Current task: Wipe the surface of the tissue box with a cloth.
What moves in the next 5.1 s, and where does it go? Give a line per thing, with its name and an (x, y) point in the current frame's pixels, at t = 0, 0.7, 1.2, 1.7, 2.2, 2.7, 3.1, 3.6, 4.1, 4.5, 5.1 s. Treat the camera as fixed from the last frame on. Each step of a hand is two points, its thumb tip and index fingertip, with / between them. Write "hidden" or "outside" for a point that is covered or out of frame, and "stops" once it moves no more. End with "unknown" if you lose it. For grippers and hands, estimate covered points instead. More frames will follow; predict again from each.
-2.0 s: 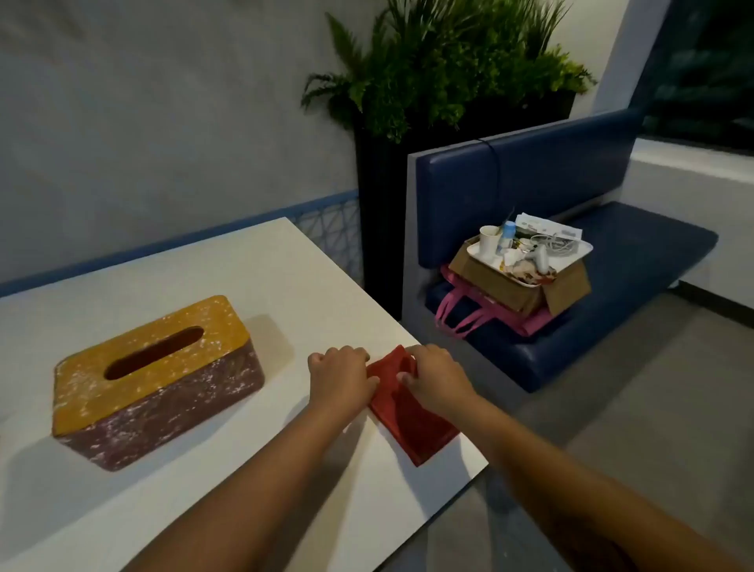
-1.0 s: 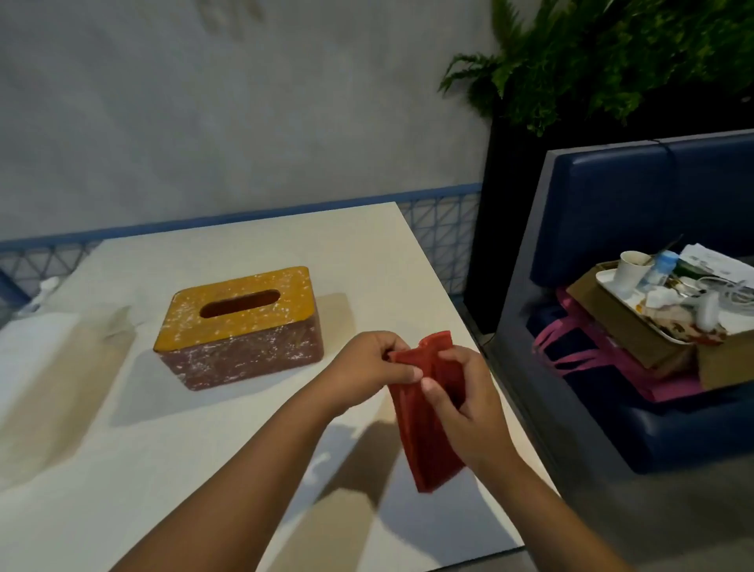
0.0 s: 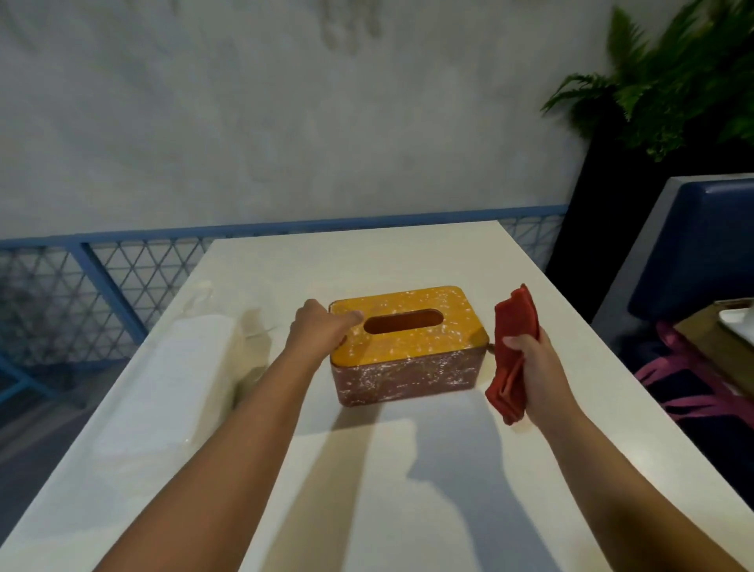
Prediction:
red cloth: (512, 351) (486, 356) (494, 360) (487, 358) (487, 360) (470, 346) (464, 370) (398, 374) (451, 362) (406, 352) (398, 360)
brown tissue box body: (410, 368) (404, 374) (403, 374) (403, 376) (405, 377) (402, 376) (404, 376) (389, 382) (404, 378) (386, 382) (386, 382)
left hand: (363, 311)/(321, 307) (375, 324)/(343, 314) (376, 321)/(337, 307) (375, 321)/(336, 307) (374, 321)/(335, 306) (375, 320)/(337, 307) (374, 321)/(335, 306) (371, 321)/(334, 307) (371, 322)/(334, 306) (368, 321)/(331, 305) (377, 320)/(338, 309)
right hand: (505, 344)/(501, 321) (464, 318)/(463, 298) (458, 322)/(464, 336) (459, 334)/(463, 339) (458, 324)/(455, 326) (456, 299)/(459, 325) (468, 323)/(467, 324) (395, 319)/(395, 334) (446, 314)/(452, 326) (391, 311)/(386, 332) (399, 321)/(398, 325)

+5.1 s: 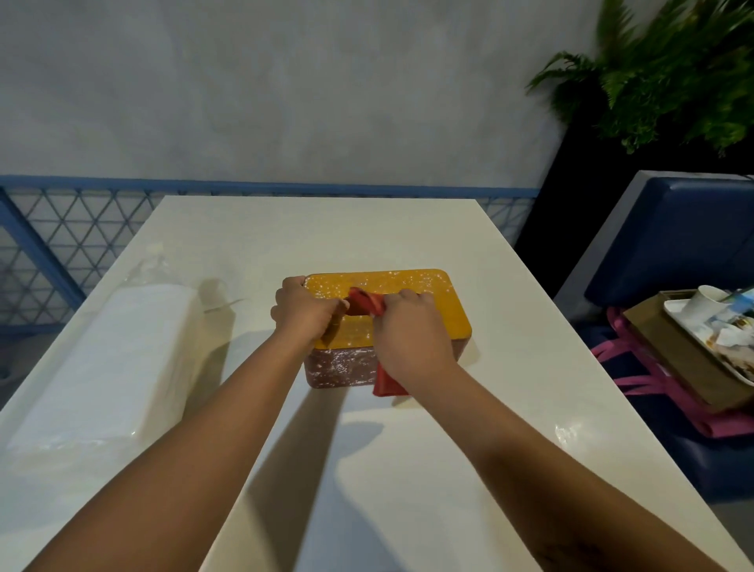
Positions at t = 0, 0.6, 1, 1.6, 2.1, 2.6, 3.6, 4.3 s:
red cloth: (379, 344) (440, 317) (400, 322) (455, 301) (407, 305) (405, 289) (374, 293) (384, 309)
brown tissue box body: (359, 362) (381, 358) (378, 360) (385, 357) (380, 359) (384, 358) (381, 358) (374, 358)
yellow slotted tissue box lid: (383, 295) (381, 305) (369, 306) (383, 305) (375, 306) (373, 306) (363, 313) (362, 306)
left hand: (357, 300)/(312, 284) (356, 300)/(313, 285) (353, 301)/(321, 288) (354, 299)/(315, 283) (354, 301)/(315, 284) (344, 309)/(330, 297) (356, 297)/(319, 285) (305, 310)/(310, 292)
right hand: (383, 303)/(380, 307) (450, 273)/(451, 279) (397, 269)/(400, 269) (446, 254)/(450, 273) (403, 261)/(401, 271) (377, 254)/(373, 266) (347, 267)/(349, 275) (359, 263)/(369, 275)

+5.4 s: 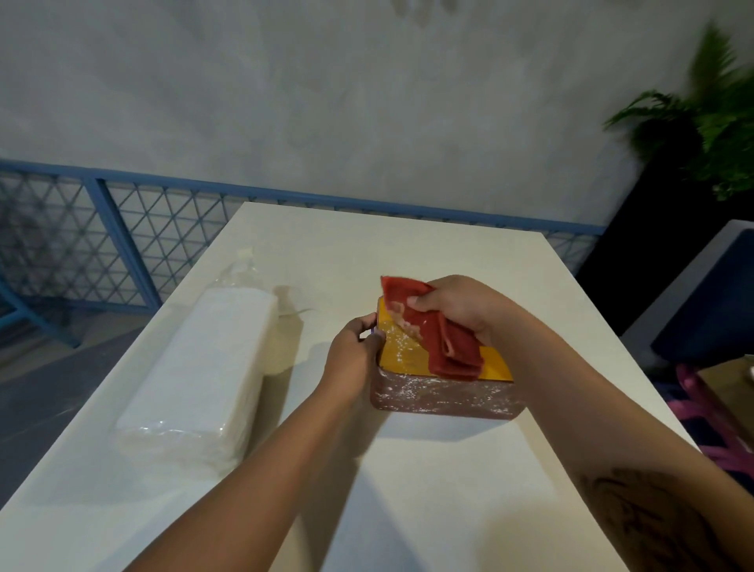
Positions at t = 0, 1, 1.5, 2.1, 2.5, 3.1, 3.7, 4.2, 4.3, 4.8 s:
red cloth: (434, 330) (418, 339) (452, 319) (433, 341) (428, 353) (447, 355) (443, 354) (449, 364) (459, 365) (506, 327)
yellow slotted tissue box lid: (418, 351) (458, 342) (435, 340) (424, 347) (461, 342) (427, 310) (429, 347) (419, 322) (417, 324) (451, 335)
left hand: (378, 332)/(386, 316) (387, 331)/(393, 319) (378, 327)/(378, 316) (384, 300)/(397, 302) (385, 306)/(391, 306) (391, 299)/(393, 302) (387, 311)/(397, 308) (390, 303)/(392, 300) (390, 302)/(386, 294) (389, 300)/(390, 292)
right hand: (408, 303)/(406, 313) (380, 304)/(390, 312) (432, 294)/(431, 305) (399, 301)/(404, 311) (387, 326)/(375, 325) (420, 343)/(411, 344) (405, 325)/(406, 330) (417, 364)/(406, 358) (430, 366)/(416, 362) (483, 315)/(471, 312)

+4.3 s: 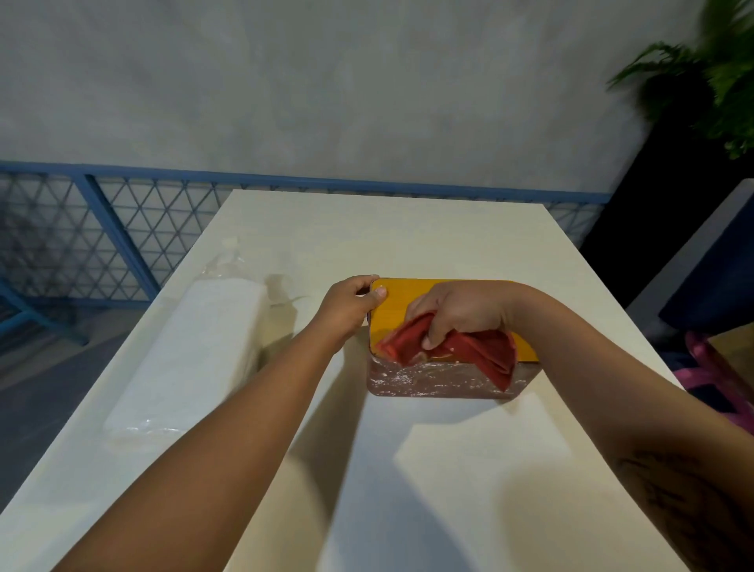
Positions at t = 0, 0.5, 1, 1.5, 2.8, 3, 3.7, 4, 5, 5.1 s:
red cloth: (454, 348) (502, 306) (457, 347) (525, 335) (453, 311) (455, 305) (416, 285) (403, 290) (415, 331) (421, 340)
yellow slotted tissue box lid: (412, 307) (447, 316) (430, 318) (447, 315) (423, 330) (425, 328) (442, 334) (439, 339) (492, 304) (487, 297)
left hand: (382, 286)/(379, 277) (382, 283)/(383, 275) (382, 287)/(384, 280) (382, 285)/(378, 277) (383, 304)/(376, 285) (385, 303)/(376, 285) (377, 326)/(383, 295) (379, 322)/(377, 296) (370, 302)/(376, 279) (374, 303)/(375, 276)
right hand: (423, 350)/(410, 347) (478, 294)/(465, 292) (418, 330)/(414, 328) (502, 316)/(489, 316) (439, 287)/(435, 301) (450, 280)/(439, 293) (400, 252)/(396, 253) (383, 263)/(380, 268) (387, 306)/(380, 306) (390, 317)/(382, 318)

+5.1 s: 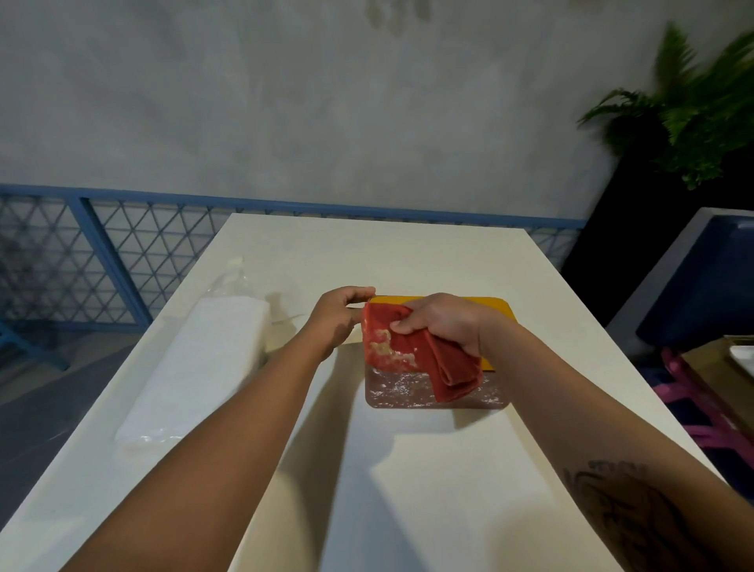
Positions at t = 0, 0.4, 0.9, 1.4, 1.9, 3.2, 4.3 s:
red cloth: (418, 351) (493, 343) (574, 434) (534, 443) (511, 428) (463, 422) (482, 454)
brown tissue box body: (432, 388) (438, 385) (448, 381) (452, 383) (440, 385) stops
yellow slotted tissue box lid: (477, 313) (427, 331) (449, 330) stops
left hand: (373, 319)/(372, 294) (369, 309)/(369, 290) (395, 321)/(408, 307) (419, 337)/(436, 330) (418, 339)/(431, 339) (417, 335)/(423, 338) (417, 333)/(421, 336)
right hand: (389, 330)/(382, 331) (482, 326)/(461, 323) (579, 426)/(567, 399) (540, 415)/(536, 401) (528, 402)/(528, 395) (488, 396)/(475, 402) (507, 434)/(491, 414)

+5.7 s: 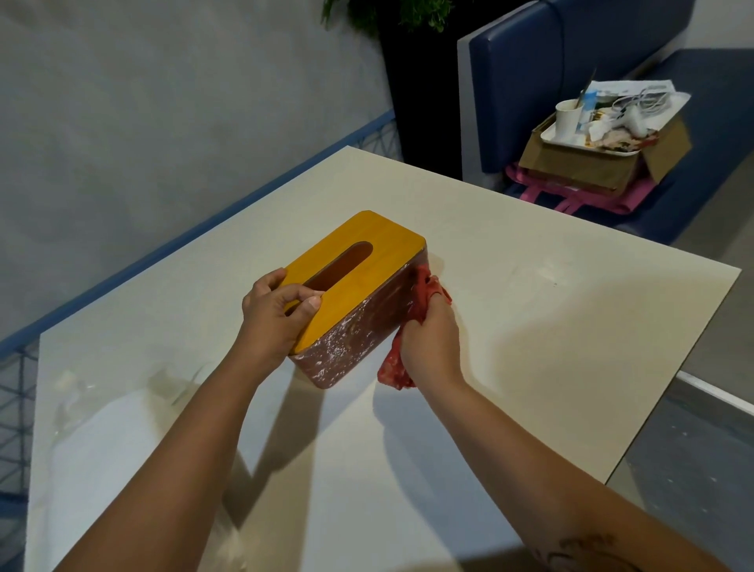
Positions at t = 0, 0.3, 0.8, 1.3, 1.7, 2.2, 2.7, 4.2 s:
red cloth: (412, 324) (378, 372) (433, 336) (396, 340) (397, 345) (390, 373) (438, 361) (438, 361)
brown tissue box body: (360, 323) (362, 323) (365, 322) (352, 313) (351, 310) (352, 308) (359, 307) (357, 318)
yellow slotted tissue box lid: (341, 268) (341, 268) (340, 269) (357, 270) (353, 270) (355, 269) (336, 252) (324, 258)
left hand: (314, 293)/(321, 294) (315, 294)/(322, 295) (314, 295)/(321, 296) (311, 317)/(330, 305) (319, 277)/(331, 284) (335, 283)/(333, 291) (328, 272)/(325, 292) (219, 285)/(252, 284)
right hand: (422, 328)/(411, 303) (391, 356)/(373, 345) (451, 316)/(443, 296) (410, 327)/(392, 296) (410, 324)/(394, 297) (392, 350)/(370, 325) (429, 240)/(433, 220) (385, 211)/(366, 191)

